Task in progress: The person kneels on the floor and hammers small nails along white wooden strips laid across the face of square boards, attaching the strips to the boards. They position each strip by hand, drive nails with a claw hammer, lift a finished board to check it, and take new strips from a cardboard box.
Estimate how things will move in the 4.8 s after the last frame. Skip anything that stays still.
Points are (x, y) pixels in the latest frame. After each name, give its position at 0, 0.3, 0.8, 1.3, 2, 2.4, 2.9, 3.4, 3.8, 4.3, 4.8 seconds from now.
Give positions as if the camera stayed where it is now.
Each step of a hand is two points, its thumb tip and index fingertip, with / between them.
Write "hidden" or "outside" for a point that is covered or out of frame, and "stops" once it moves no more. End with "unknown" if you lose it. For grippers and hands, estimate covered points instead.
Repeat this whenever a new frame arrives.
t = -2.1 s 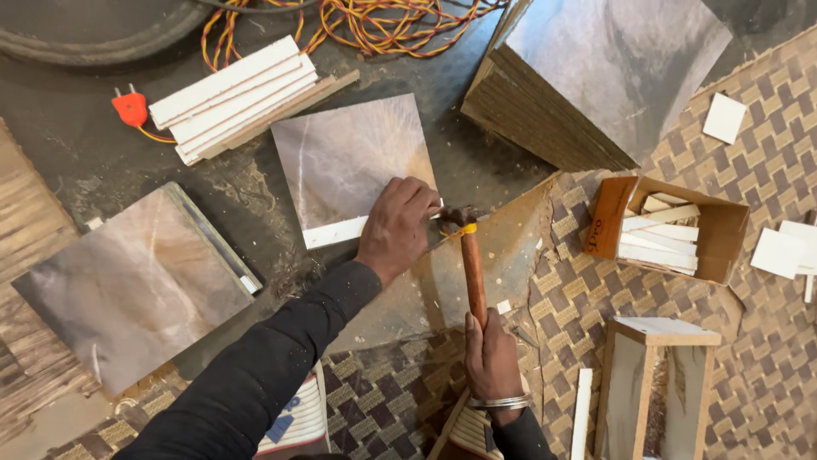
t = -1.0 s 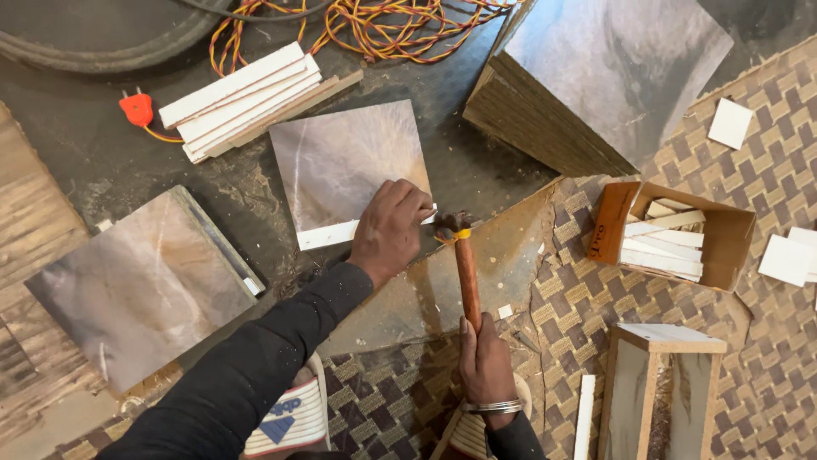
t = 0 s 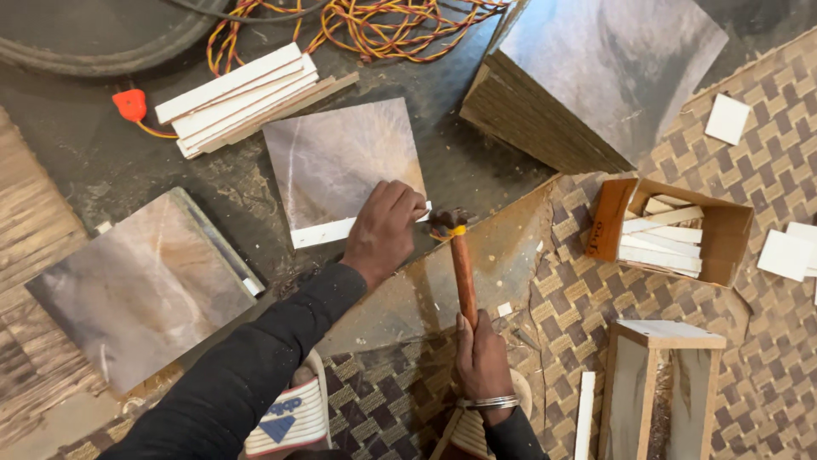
hammer with wooden handle: (462, 273) (463, 272) (462, 273) (453, 277) (454, 294) (443, 304) (439, 299) (429, 301) (426, 307) (423, 304) (444, 313)
left hand: (410, 214)/(416, 212) (415, 212)/(420, 207) (413, 210)/(416, 207) (401, 211)/(402, 216) (404, 238)/(401, 240) (384, 247)/(385, 251) (385, 242)/(381, 246) (366, 249)/(366, 252) (367, 252)/(362, 258) (354, 241)/(354, 246) (321, 280)/(311, 257)
right hand: (461, 319)/(467, 326) (461, 319)/(467, 327) (460, 320)/(467, 328) (452, 325)/(456, 336) (452, 343)/(460, 353) (441, 354)/(451, 363) (438, 348)/(446, 357) (430, 350)/(435, 360) (426, 357)/(434, 367) (424, 354)/(432, 364) (427, 361)/(409, 376)

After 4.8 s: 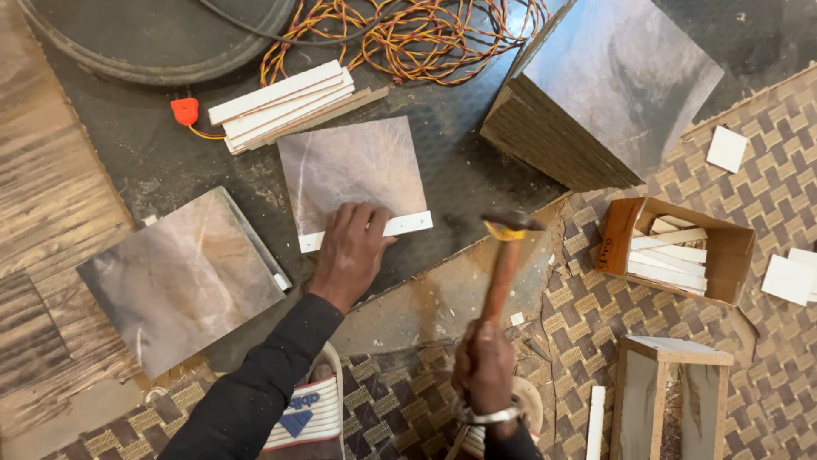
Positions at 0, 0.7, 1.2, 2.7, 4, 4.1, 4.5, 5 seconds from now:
hammer with wooden handle: (502, 279) (455, 278) (482, 280) (454, 281) (450, 282) (450, 282) (502, 289) (508, 283)
square marbled board with white strip: (354, 180) (354, 180) (354, 180) (354, 180) (354, 180) (354, 180) (333, 182) (349, 192)
left hand: (393, 240)/(389, 217) (377, 244)/(369, 212) (387, 242)/(376, 208) (405, 218)/(402, 218) (399, 214)/(395, 215) (397, 204)/(393, 206) (367, 225)/(356, 204) (365, 243)/(371, 219)
right hand: (486, 321)/(466, 338) (452, 330)/(439, 351) (474, 331)/(462, 349) (450, 321)/(446, 338) (446, 323)/(444, 338) (445, 322)/(442, 340) (488, 325)/(485, 338) (397, 227)/(402, 215)

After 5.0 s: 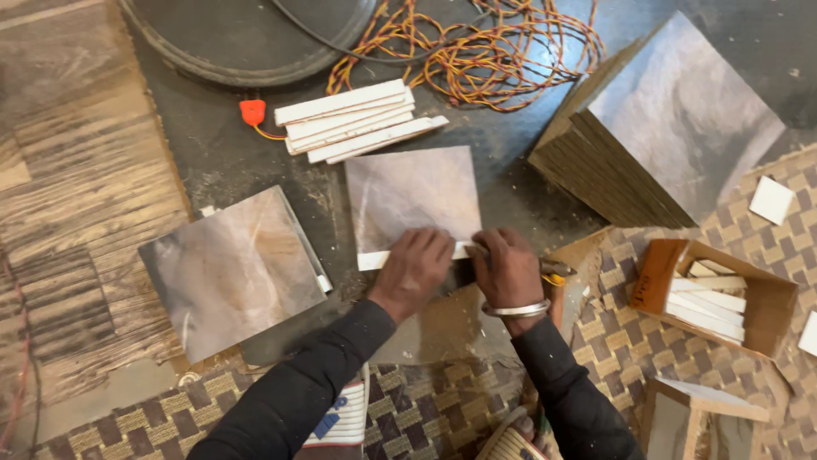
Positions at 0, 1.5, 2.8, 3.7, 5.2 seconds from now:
hammer with wooden handle: (557, 313) (557, 313) (557, 313) (547, 334) (540, 339)
left hand: (437, 257)/(447, 235) (446, 241)/(460, 227) (371, 314)/(364, 288) (352, 312)/(361, 300) (484, 289)/(485, 284)
right hand: (474, 245)/(480, 235) (470, 232)/(475, 236) (510, 354)/(518, 337) (528, 388)/(554, 374) (547, 388)/(529, 399)

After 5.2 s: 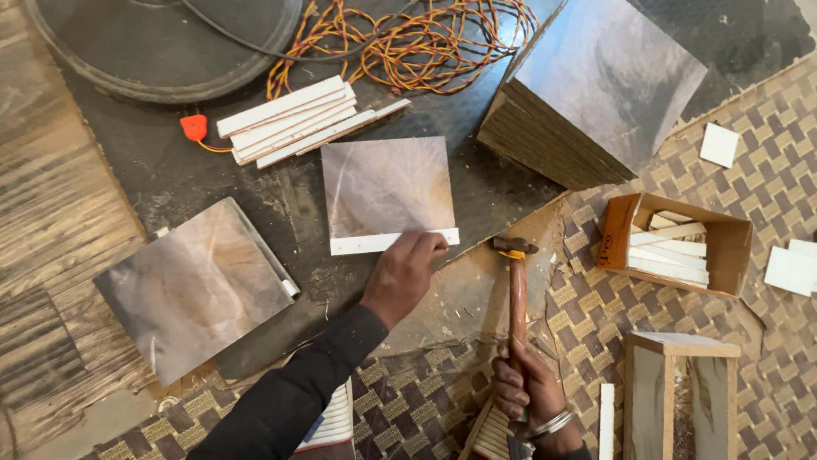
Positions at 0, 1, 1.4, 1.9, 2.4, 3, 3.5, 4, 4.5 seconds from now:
hammer with wooden handle: (517, 302) (488, 291) (494, 285) (497, 296) (482, 286) (511, 297) (496, 300) (484, 282) (508, 295)
left hand: (440, 250)/(440, 245) (453, 221)/(451, 220) (450, 220)/(449, 221) (447, 238)/(444, 216) (446, 235)/(443, 214) (440, 228)/(437, 210) (441, 230)/(436, 210) (436, 231)/(436, 213) (437, 234)/(434, 217)
right hand: (519, 341)/(503, 354) (491, 328)/(495, 339) (493, 325)/(499, 334) (492, 334)/(497, 344) (488, 326)/(487, 334) (497, 324)/(497, 329) (486, 323)/(488, 330) (483, 322)/(490, 330) (499, 333)/(500, 340)

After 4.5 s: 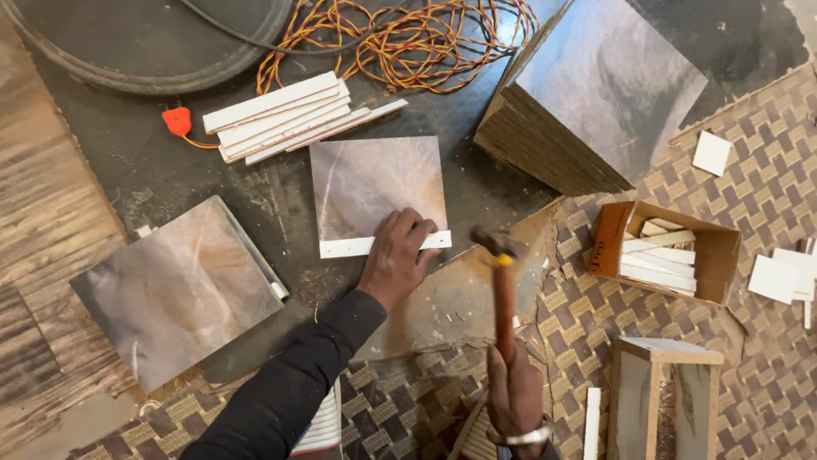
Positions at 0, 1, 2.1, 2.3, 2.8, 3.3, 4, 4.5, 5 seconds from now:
hammer with wooden handle: (503, 307) (464, 299) (521, 331) (531, 324) (541, 346) stops
square marbled board with white strip: (379, 195) (379, 195) (399, 199) (403, 206) stops
small black magnet with nails: hidden hidden hidden hidden (315, 276) (359, 309) (399, 306) (376, 308) (373, 318)
left hand: (436, 252)/(433, 235) (430, 255)/(426, 233) (434, 269)/(440, 239) (358, 299)/(346, 271) (319, 290)/(310, 265) (360, 316)/(349, 295) (404, 310)/(399, 290) (387, 307)/(381, 291) (384, 320)/(380, 303)
right hand: (495, 352)/(496, 358) (471, 345)/(483, 345) (509, 377)/(503, 386) (526, 367)/(517, 376) (607, 323)/(615, 311) (680, 233)/(702, 237) (660, 254)/(685, 252) (651, 261)/(667, 259) (672, 260)/(677, 255)

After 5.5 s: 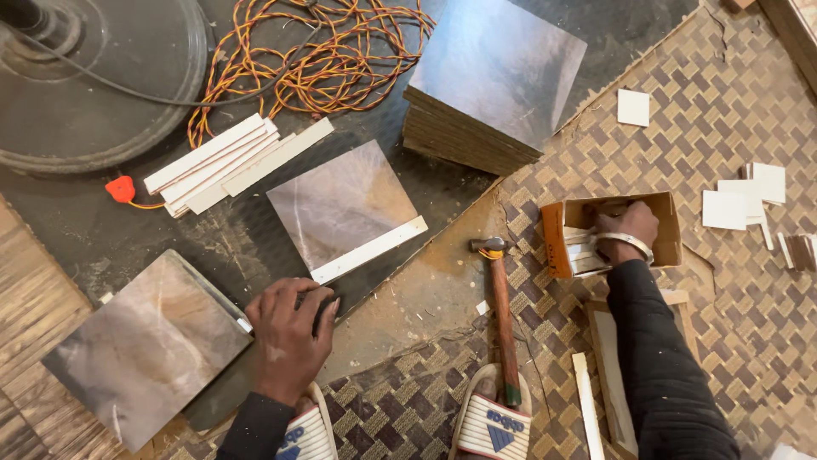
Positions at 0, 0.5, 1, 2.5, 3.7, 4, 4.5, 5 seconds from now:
square marbled board with white strip: (346, 212) (346, 212) (346, 212) (338, 209) (325, 207) stops
short white wooden piece: hidden hidden hidden (265, 295) (294, 264) (295, 264) (299, 262) (304, 263)
left hand: (333, 307)/(327, 292) (339, 305)/(332, 289) (328, 304)/(321, 293) (255, 304)/(251, 283) (288, 275)/(277, 252) (288, 277)/(282, 252) (292, 271)/(285, 255) (283, 278)/(280, 252)
right hand: (592, 202)/(627, 202) (594, 194)/(619, 194) (578, 200)/(592, 199) (337, 267)/(334, 247) (334, 263)/(327, 242) (324, 272)/(317, 246) (320, 267)/(315, 242) (319, 265)/(315, 243)

